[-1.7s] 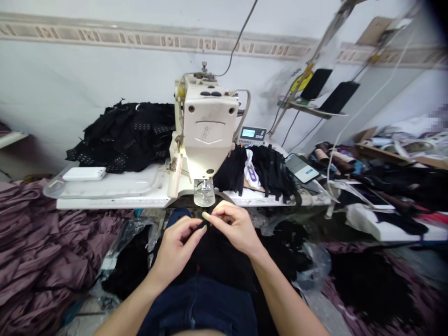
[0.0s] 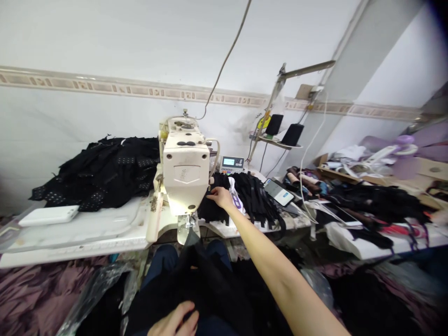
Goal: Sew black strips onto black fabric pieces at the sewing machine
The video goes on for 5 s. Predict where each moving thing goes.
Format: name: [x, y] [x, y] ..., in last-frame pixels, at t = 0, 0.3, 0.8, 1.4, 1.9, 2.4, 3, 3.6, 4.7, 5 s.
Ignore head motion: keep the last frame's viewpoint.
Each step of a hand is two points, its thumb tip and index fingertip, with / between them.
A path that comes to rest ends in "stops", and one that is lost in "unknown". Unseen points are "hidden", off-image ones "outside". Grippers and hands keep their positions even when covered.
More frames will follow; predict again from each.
black fabric garment piece: [193, 275] [193, 275] [193, 275] [193, 275] [193, 275] [197, 272] [199, 276] [196, 285] [182, 280] [186, 285]
narrow black strip: hidden [208, 195] [228, 216] [215, 304] [205, 276] [194, 277] [196, 236] [197, 246] [188, 252] [191, 247]
right hand: [208, 197]/[210, 195] [205, 193]/[210, 195] [232, 213]/[230, 203] [217, 288]/[222, 298] [207, 283]/[216, 290] [187, 326]/[196, 326] [191, 229]/[197, 232] [202, 244]/[200, 252] [179, 267]/[196, 270] [198, 253]/[200, 243]

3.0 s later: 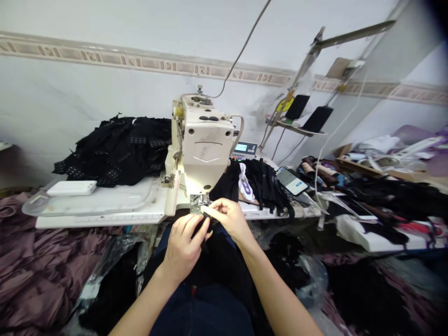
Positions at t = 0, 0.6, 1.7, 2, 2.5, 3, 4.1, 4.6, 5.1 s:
black fabric garment piece: [216, 247] [213, 255] [199, 250] [204, 254] [210, 253] [217, 245] [201, 225] hidden hidden
black fabric garment piece: hidden hidden hidden hidden hidden hidden [194, 267] [194, 267] [213, 280]
narrow black strip: [208, 215] [209, 224] [200, 228] [204, 224] [205, 218] [206, 208] [220, 212] hidden hidden
left hand: [201, 231]/[211, 221] [204, 227]/[212, 213] [198, 219]/[195, 229] [200, 233]/[199, 227] [202, 230]/[206, 231] [205, 233]/[208, 215] [156, 238]/[159, 235] [174, 237]/[180, 226] [212, 271]/[219, 267]
right hand: [204, 207]/[209, 211] [214, 222]/[211, 229] [193, 240]/[207, 244] [211, 229]/[213, 220] [208, 206]/[209, 207] [206, 194]/[204, 194] [232, 216]/[237, 225] [267, 310]/[265, 305] [214, 259]/[211, 259]

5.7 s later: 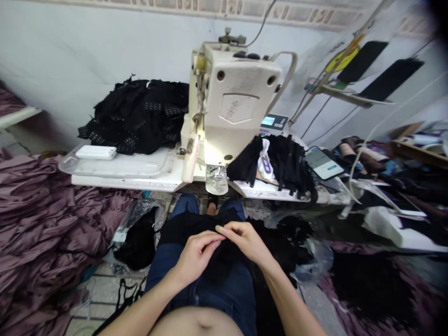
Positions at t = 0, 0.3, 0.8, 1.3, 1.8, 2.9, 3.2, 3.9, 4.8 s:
black fabric garment piece: [218, 248] [220, 246] [225, 222] [226, 220] [226, 224] [233, 223] [236, 221] [232, 221] [229, 220]
left hand: [218, 242]/[227, 240] [220, 245]/[227, 242] [209, 205]/[221, 199] [215, 202]/[225, 193] [219, 205]/[226, 194] [218, 204]/[229, 192] [217, 203]/[227, 190] [213, 201]/[223, 191] [217, 203]/[227, 191]
right hand: [219, 227]/[222, 238] [224, 232]/[231, 241] [225, 187]/[226, 197] [224, 187]/[217, 184] [227, 194]/[219, 181] [220, 179]/[220, 185] [227, 177]/[223, 187] [222, 184]/[218, 187] [230, 190]/[224, 194]

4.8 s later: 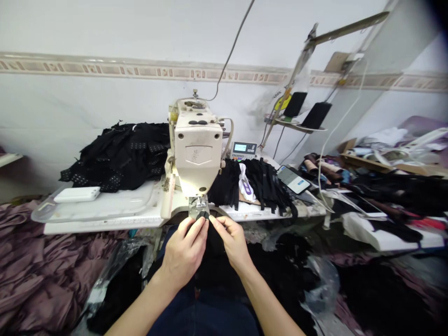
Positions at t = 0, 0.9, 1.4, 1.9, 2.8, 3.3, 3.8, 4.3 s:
black fabric garment piece: [212, 252] [215, 247] [198, 242] [218, 249] [215, 267] [205, 273] [200, 277] [210, 280]
left hand: [202, 235]/[210, 221] [211, 230]/[209, 214] [185, 232]/[190, 225] [197, 254]/[198, 246] [189, 255]/[192, 255] [224, 286]/[222, 266] [199, 269]/[203, 278] [213, 270]/[209, 283]
right hand: [212, 219]/[208, 224] [209, 208]/[210, 211] [192, 269]/[191, 262] [244, 256]/[246, 263] [236, 280]/[247, 282] [212, 263]/[205, 253] [202, 271]/[200, 263] [214, 272]/[215, 268]

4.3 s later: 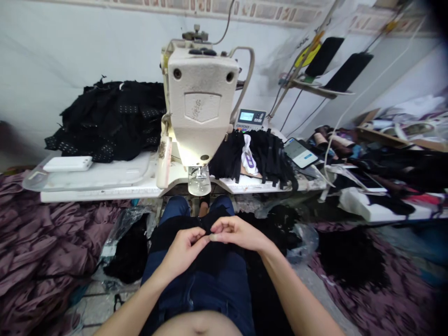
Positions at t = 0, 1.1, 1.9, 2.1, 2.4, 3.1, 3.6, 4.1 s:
black fabric garment piece: [209, 245] [211, 223] [215, 225] [216, 224] [215, 220] [214, 219] [213, 220] [201, 208]
left hand: [212, 237]/[207, 247] [200, 207]/[209, 195] [207, 208]/[214, 194] [208, 209]/[214, 194] [209, 204]/[211, 189] [209, 199]/[209, 186] [207, 199]/[208, 186] [187, 192]/[193, 195]
right hand: [213, 239]/[213, 235] [203, 185]/[200, 189] [214, 190]/[215, 203] [214, 187]/[218, 199] [212, 180]/[214, 191] [211, 184]/[208, 191] [212, 184]/[209, 192] [219, 204]/[226, 212]

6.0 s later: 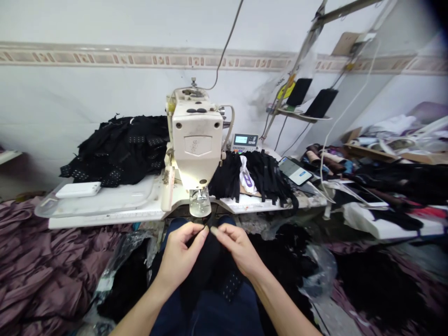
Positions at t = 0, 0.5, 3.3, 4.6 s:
black fabric garment piece: [210, 266] [208, 245] [211, 235] [217, 238]
narrow black strip: hidden hidden [233, 220] [208, 240]
left hand: [206, 230]/[208, 233] [204, 223]/[210, 209] unknown
right hand: [215, 231]/[219, 243] [208, 205]/[209, 214] [238, 214]/[240, 212] [205, 274]/[212, 273]

